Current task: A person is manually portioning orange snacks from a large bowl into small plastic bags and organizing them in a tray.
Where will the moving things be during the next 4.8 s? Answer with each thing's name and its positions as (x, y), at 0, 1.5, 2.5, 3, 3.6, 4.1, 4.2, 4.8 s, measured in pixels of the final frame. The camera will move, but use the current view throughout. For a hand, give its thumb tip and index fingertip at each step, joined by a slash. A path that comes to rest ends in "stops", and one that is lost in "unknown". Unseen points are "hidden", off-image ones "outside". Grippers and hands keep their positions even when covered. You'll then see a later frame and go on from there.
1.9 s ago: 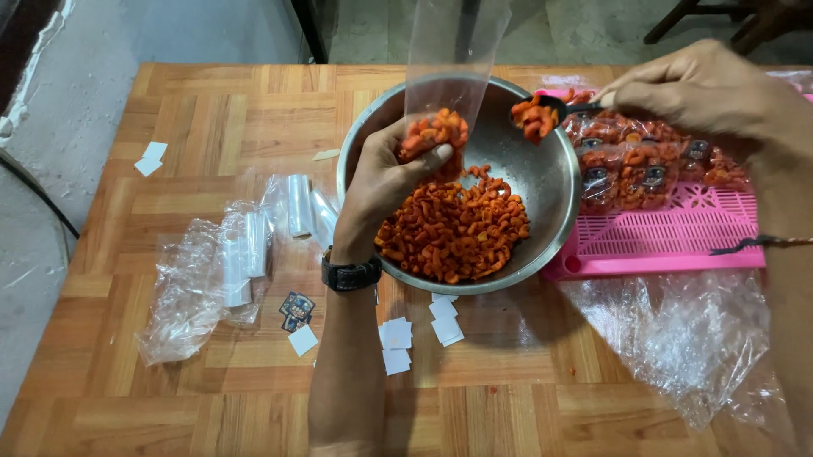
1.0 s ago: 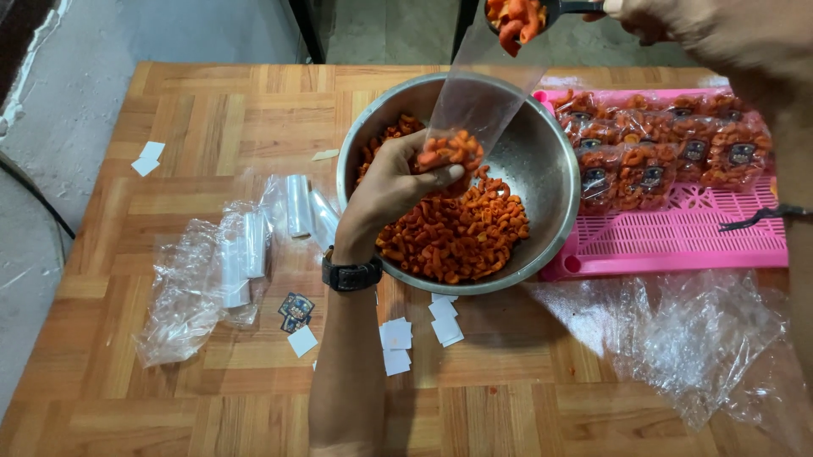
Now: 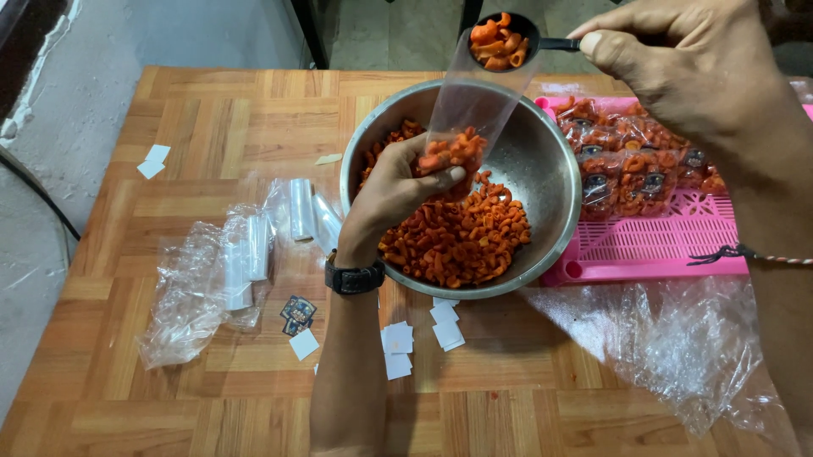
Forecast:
clear plastic bag of orange snacks: (461, 137) (469, 129) (521, 144) (532, 145) (536, 143) (536, 140) (537, 142) (572, 152)
black measuring scoop: (549, 43) (502, 184) (544, 218) stops
left hand: (463, 172)/(471, 149) (486, 157)/(482, 126) (545, 175)/(542, 139) (542, 175)/(545, 133) (548, 169)/(557, 123) (529, 158)/(536, 130) (529, 160)/(537, 130) (556, 182)/(564, 143)
right hand: (583, 38)/(574, 37) (497, 180)/(500, 178) (531, 165)/(531, 145) (541, 158)/(550, 136) (536, 169)/(540, 152) (565, 152)/(555, 148) (564, 152)/(556, 145) (549, 173)/(555, 145)

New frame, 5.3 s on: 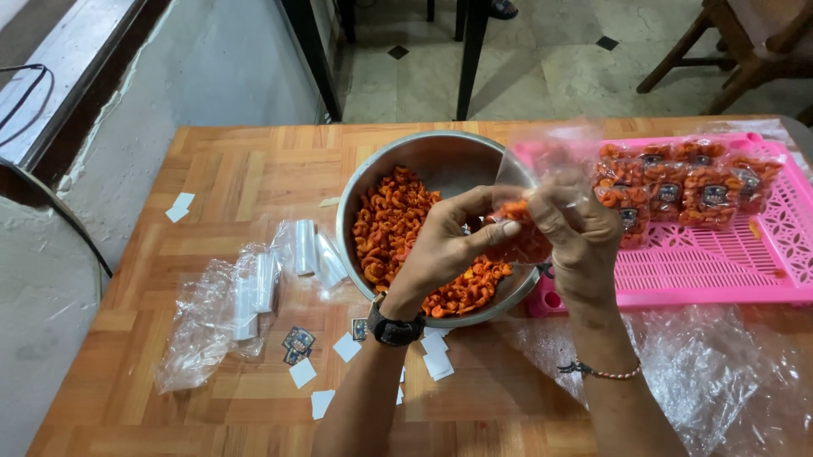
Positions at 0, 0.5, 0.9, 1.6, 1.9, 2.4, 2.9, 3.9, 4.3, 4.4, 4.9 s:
clear plastic bag of orange snacks: (531, 206) (556, 218) (561, 226) (565, 238) (560, 226) (509, 192) (502, 178) (513, 186) (514, 186) stops
left hand: (525, 227)/(530, 187) (546, 272)/(555, 233) (540, 270)/(546, 244) (546, 284)/(557, 244) (542, 267)/(558, 237) (511, 227)/(517, 211) (514, 215)/(512, 197) (515, 211)/(509, 184) (522, 211)/(515, 187) (515, 210)/(510, 186) (518, 207)/(511, 171)
right hand: (528, 204)/(530, 199) (576, 192)/(573, 191) (622, 187)/(624, 224) (656, 188)/(650, 192) (645, 147)/(643, 150) (575, 166)/(585, 109) (527, 205)/(531, 186) (520, 210)/(521, 189) (531, 200)/(525, 185) (531, 200)/(526, 189) (520, 205)/(522, 181)

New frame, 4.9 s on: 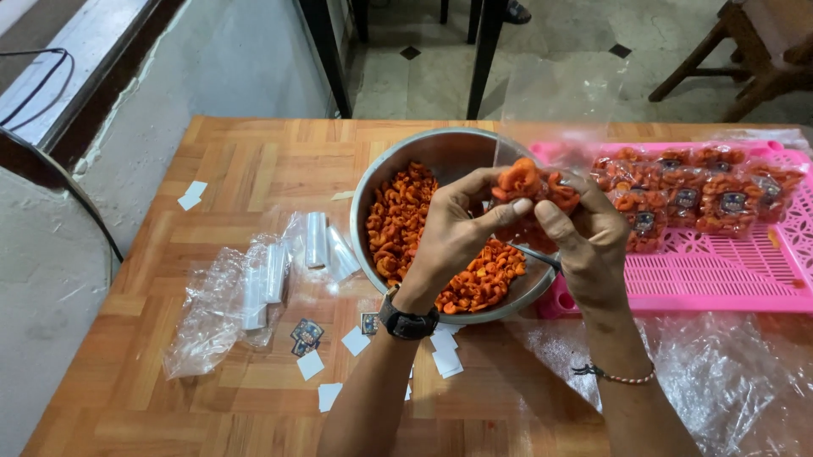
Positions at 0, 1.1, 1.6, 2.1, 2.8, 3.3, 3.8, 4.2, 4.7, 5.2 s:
clear plastic bag of orange snacks: (536, 182) (545, 194) (542, 193) (537, 222) (552, 225) (562, 240) (569, 350) (532, 375) (527, 380) (527, 380)
left hand: (536, 207)/(530, 170) (534, 205)/(532, 180) (525, 200)/(524, 187) (521, 215)/(527, 207) (544, 223)/(540, 197) (550, 231)/(542, 208) (553, 371)/(539, 315) (536, 383)/(511, 339) (400, 347)/(386, 331) (374, 338)/(356, 319)
right hand: (537, 205)/(539, 182) (558, 190)/(546, 179) (599, 163)/(582, 162) (610, 176)/(618, 178) (535, 222)/(544, 210) (587, 280)/(561, 232) (579, 372)/(563, 341) (552, 376)/(550, 374) (583, 379)/(584, 374) (578, 376)/(578, 370)

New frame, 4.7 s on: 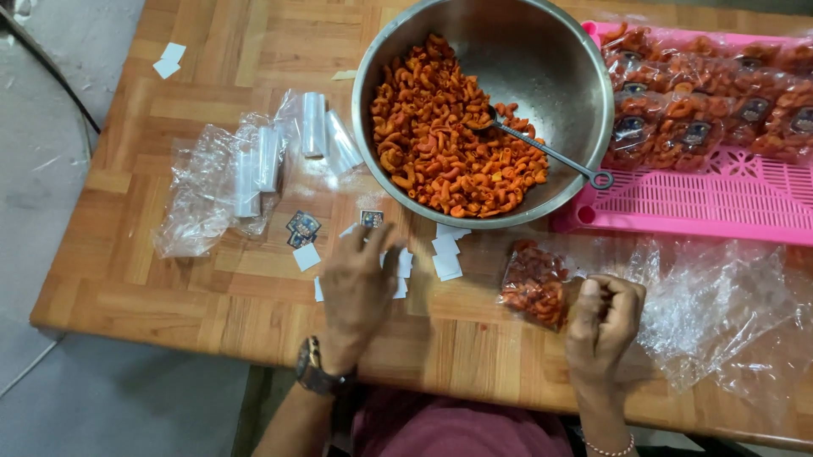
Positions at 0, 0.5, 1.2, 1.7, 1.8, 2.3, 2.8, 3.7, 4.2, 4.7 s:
small black label sticker: (372, 220) (372, 220) (376, 222) (429, 215) (458, 202) (527, 182) (524, 182) (533, 181) (533, 178) (528, 183)
left hand: (404, 246)/(390, 228) (376, 235)/(358, 215) (371, 229)/(367, 228) (414, 216)/(410, 213) (445, 208)/(439, 203) (517, 177)/(521, 162) (516, 181)/(523, 164) (533, 186)/(541, 160) (526, 185)/(535, 153) (524, 193)/(536, 156)
right hand: (589, 293)/(590, 288) (585, 289)/(585, 284) (589, 294)/(586, 283) (699, 281)/(724, 259) (622, 218)/(630, 189) (539, 190)/(546, 163) (530, 190)/(537, 171) (542, 188)/(540, 184) (538, 195)/(547, 169) (533, 197)/(540, 173)

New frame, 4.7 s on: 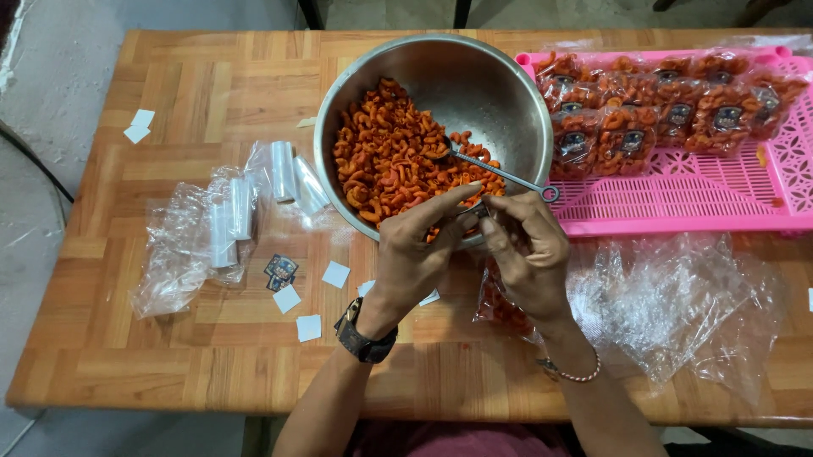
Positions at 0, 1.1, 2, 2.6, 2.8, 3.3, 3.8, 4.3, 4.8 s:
clear plastic bag of orange snacks: (498, 305) (498, 305) (498, 305) (498, 305) (498, 305) (498, 305) (498, 305) (498, 305) (510, 290)
small black label sticker: (476, 208) (482, 222) (475, 248) (495, 310) (523, 287) (530, 275) (537, 263) (544, 251) (524, 284)
white sticker backing paper: hidden hidden (469, 248) (441, 306) (416, 274) (417, 271) stops
left hand: (476, 218)/(479, 184) (471, 228)/(485, 209) (470, 255)/(481, 233) (437, 311)/(441, 298) (410, 280)/(416, 262) (421, 266)/(429, 252) (396, 268)/(407, 274) (437, 291)/(455, 282) (477, 300)/(483, 293)
right hand: (487, 219)/(490, 197) (490, 228)/(491, 211) (482, 253)/(482, 245) (509, 321)/(510, 309) (532, 299)/(531, 290) (654, 247)/(651, 249) outside/(783, 259) (560, 258)/(556, 254) (533, 285)/(529, 288)

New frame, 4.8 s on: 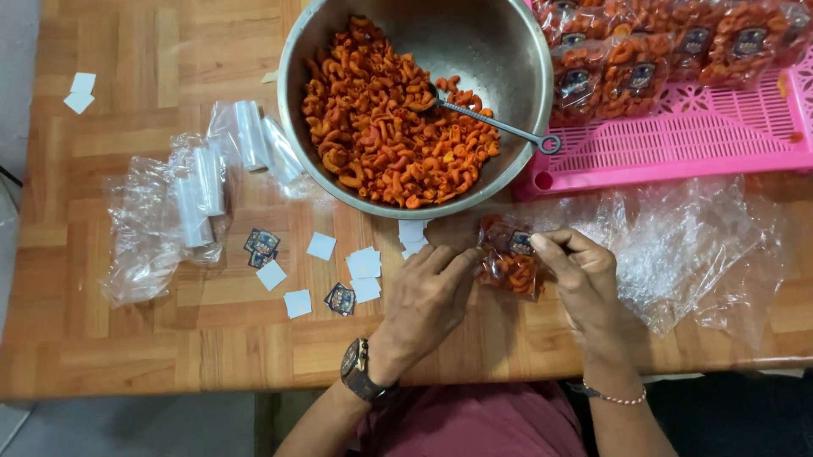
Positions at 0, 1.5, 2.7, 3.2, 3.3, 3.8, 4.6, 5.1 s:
clear plastic bag of orange snacks: (511, 258) (511, 256) (512, 265) (525, 262) (527, 264) (529, 259) (625, 82) (599, 75)
small black label sticker: (522, 242) (503, 250) (508, 265) (523, 263) (525, 268) (538, 238) (587, 126) hidden
left hand: (473, 264)/(480, 256) (492, 276)/(498, 257) (483, 291)/(490, 268) (506, 295)/(480, 246) (512, 302)/(473, 236) (535, 298)/(521, 231) (614, 159)/(592, 55) (572, 123)/(561, 51)
right hand: (533, 243)/(527, 246) (516, 250)/(552, 222) (507, 262)/(508, 253) (533, 266)/(540, 258) (537, 272)/(543, 266) (538, 279)/(546, 251) (626, 115)/(647, 56) (599, 105)/(606, 47)

